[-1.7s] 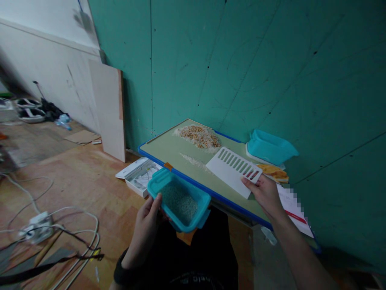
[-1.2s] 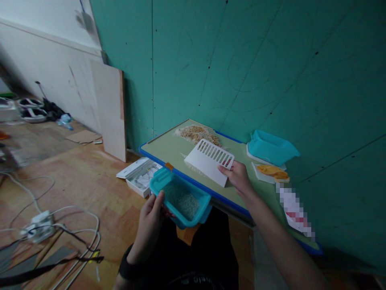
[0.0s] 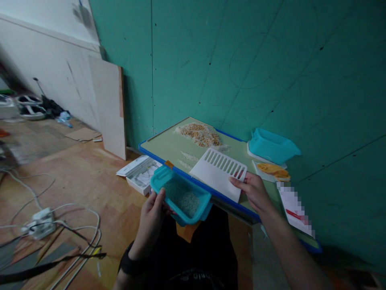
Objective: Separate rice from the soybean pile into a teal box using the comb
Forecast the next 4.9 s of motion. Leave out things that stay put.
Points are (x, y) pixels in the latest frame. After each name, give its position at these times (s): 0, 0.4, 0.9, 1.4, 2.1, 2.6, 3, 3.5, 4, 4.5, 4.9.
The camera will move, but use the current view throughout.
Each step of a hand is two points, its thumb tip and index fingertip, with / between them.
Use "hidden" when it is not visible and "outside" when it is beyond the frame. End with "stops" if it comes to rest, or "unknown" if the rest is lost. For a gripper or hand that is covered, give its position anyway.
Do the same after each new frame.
white slotted plastic comb: (219, 172) (220, 169) (213, 170) (209, 160) (199, 158) (194, 164) (234, 155) (235, 167) (213, 161) (195, 159) (193, 160)
right hand: (228, 178)/(229, 175) (230, 175)/(231, 172) (222, 174)/(223, 172) (216, 164)/(219, 162) (207, 163)/(209, 161) (203, 168)/(205, 165) (239, 161)/(243, 161) (241, 172)/(244, 171) (220, 165)/(223, 164) (204, 163)/(206, 162) (201, 164)/(204, 163)

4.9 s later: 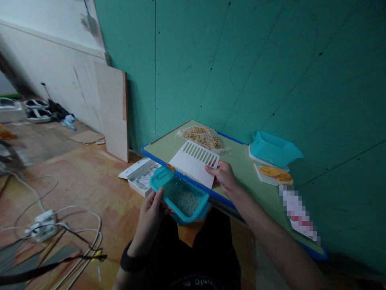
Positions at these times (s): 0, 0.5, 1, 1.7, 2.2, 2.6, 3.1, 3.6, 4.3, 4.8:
teal plastic box with rice: (180, 196) (179, 195) (179, 196) (179, 196) (174, 191) stops
white slotted plastic comb: (195, 163) (194, 162) (212, 151) (221, 164) (198, 155) (190, 160) (191, 158) (206, 147) (186, 159) (185, 160)
left hand: (165, 189)/(164, 198) (164, 189)/(164, 198) (164, 190)/(164, 198) (166, 189)/(164, 198) (162, 183)/(161, 190) stops
right hand: (203, 167)/(206, 166) (203, 166)/(206, 165) (218, 159)/(222, 158) (227, 169)/(230, 169) (206, 160)/(209, 159) (198, 164)/(201, 163) (197, 163)/(201, 161) (213, 150)/(216, 149) (194, 162)/(197, 161) (194, 163)/(197, 162)

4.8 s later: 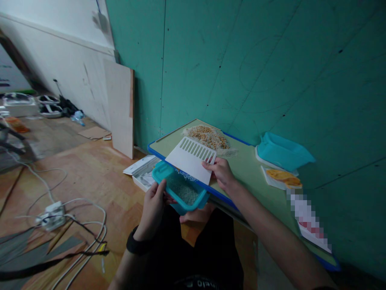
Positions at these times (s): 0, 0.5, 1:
white slotted plastic comb: (191, 160) (213, 149) (257, 149)
right hand: (201, 162)/(203, 162) (221, 155)/(223, 155) (263, 155)/(263, 154)

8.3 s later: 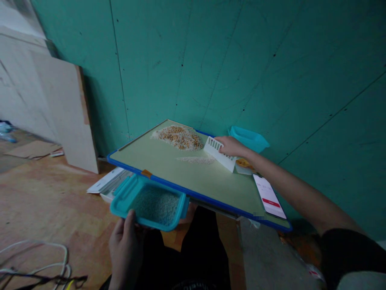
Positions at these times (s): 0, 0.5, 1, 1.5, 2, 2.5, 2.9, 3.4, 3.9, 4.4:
white slotted plastic comb: (220, 154) (210, 155) (190, 156) (179, 153) (227, 171) (222, 174) (198, 164) (184, 158) (170, 164) (168, 166)
right hand: (221, 151)/(212, 145) (210, 154)/(202, 146) (194, 158)/(185, 149) (183, 153)/(172, 143) (232, 166)/(222, 156) (224, 168)/(215, 160) (199, 159)/(193, 154) (184, 154)/(181, 149) (171, 159)/(170, 155) (169, 159)/(168, 155)

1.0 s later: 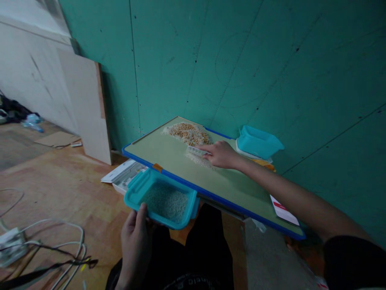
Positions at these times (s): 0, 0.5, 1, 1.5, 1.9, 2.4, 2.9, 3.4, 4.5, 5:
white slotted plastic comb: (200, 153) (189, 149) (238, 170) (232, 173) (208, 161) (194, 155) (180, 160) (178, 161) (211, 154) (243, 177)
left hand: (147, 203)/(147, 214) (147, 203)/(147, 215) (147, 205)/(146, 213) (156, 207)/(152, 210) (153, 205)/(151, 209) (154, 200)/(153, 207) (154, 199)/(153, 205) (152, 199)/(151, 207) (153, 202)/(152, 206) (153, 202)/(151, 207)
right hand: (204, 155)/(195, 146) (193, 150)/(183, 139) (243, 165)/(234, 154) (234, 167)/(225, 159) (209, 156)/(203, 151) (195, 150)/(191, 145) (182, 155)/(181, 151) (179, 154)/(178, 151) (212, 152)/(210, 144) (244, 170)/(238, 163)

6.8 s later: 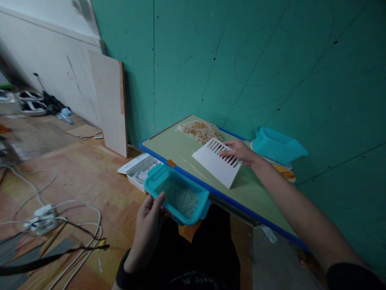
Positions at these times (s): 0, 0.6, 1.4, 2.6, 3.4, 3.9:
white slotted plastic comb: (218, 162) (196, 167) (201, 163) (260, 176) (258, 176) (255, 183)
right hand: (217, 155)/(217, 150) (198, 159)/(197, 154) (202, 155)/(201, 147) (264, 185)/(262, 192) (261, 187)/(258, 193) (261, 194)/(258, 197)

